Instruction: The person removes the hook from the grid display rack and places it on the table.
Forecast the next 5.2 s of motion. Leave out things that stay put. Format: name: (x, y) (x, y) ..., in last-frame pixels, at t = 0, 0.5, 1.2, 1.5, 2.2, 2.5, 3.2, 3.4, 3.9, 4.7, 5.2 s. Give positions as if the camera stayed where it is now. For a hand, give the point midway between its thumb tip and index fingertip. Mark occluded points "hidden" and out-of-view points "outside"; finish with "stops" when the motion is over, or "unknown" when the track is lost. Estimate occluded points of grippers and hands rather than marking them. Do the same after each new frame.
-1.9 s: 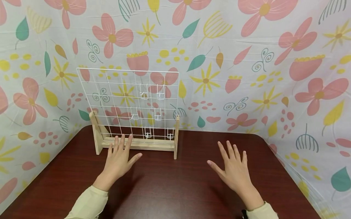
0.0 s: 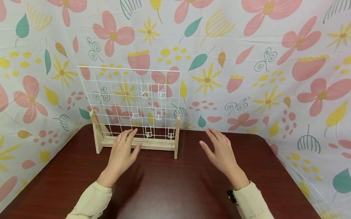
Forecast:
left hand: (145, 137) (151, 134) (158, 132) (159, 131) (165, 129) (168, 129) (174, 131) (175, 132) (177, 135) stops
right hand: (209, 136) (204, 131) (196, 123) (190, 120) (187, 116) (185, 115) stops

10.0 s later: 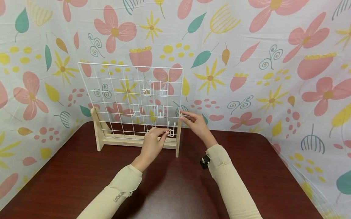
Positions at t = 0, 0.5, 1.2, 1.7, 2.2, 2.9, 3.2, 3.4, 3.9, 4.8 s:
white wire hook: (171, 130) (169, 132) (166, 135) (165, 139) (165, 144) (166, 152) (168, 155) stops
left hand: (175, 131) (172, 133) (168, 136) (165, 138) (164, 141) (166, 148) (168, 150) (168, 151) (168, 152) (167, 155)

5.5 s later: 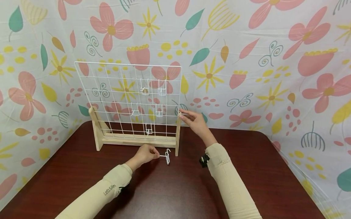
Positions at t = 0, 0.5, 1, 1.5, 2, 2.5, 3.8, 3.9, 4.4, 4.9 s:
left hand: (165, 157) (164, 157) (163, 158) (165, 159) (165, 157) (166, 147) (167, 115) (167, 114) (165, 114) (164, 115)

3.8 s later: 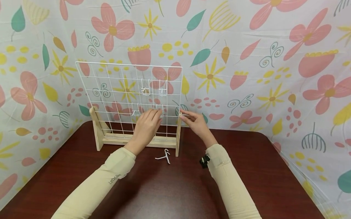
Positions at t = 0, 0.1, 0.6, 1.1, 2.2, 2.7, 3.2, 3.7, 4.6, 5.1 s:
white wire hook: (161, 112) (161, 112) (161, 112) (160, 112) (160, 110) (159, 113) (160, 117) (160, 123) (157, 137) (153, 146)
left hand: (167, 115) (167, 114) (166, 115) (164, 115) (165, 115) (163, 117) (163, 122) (163, 128) (157, 140) (152, 147)

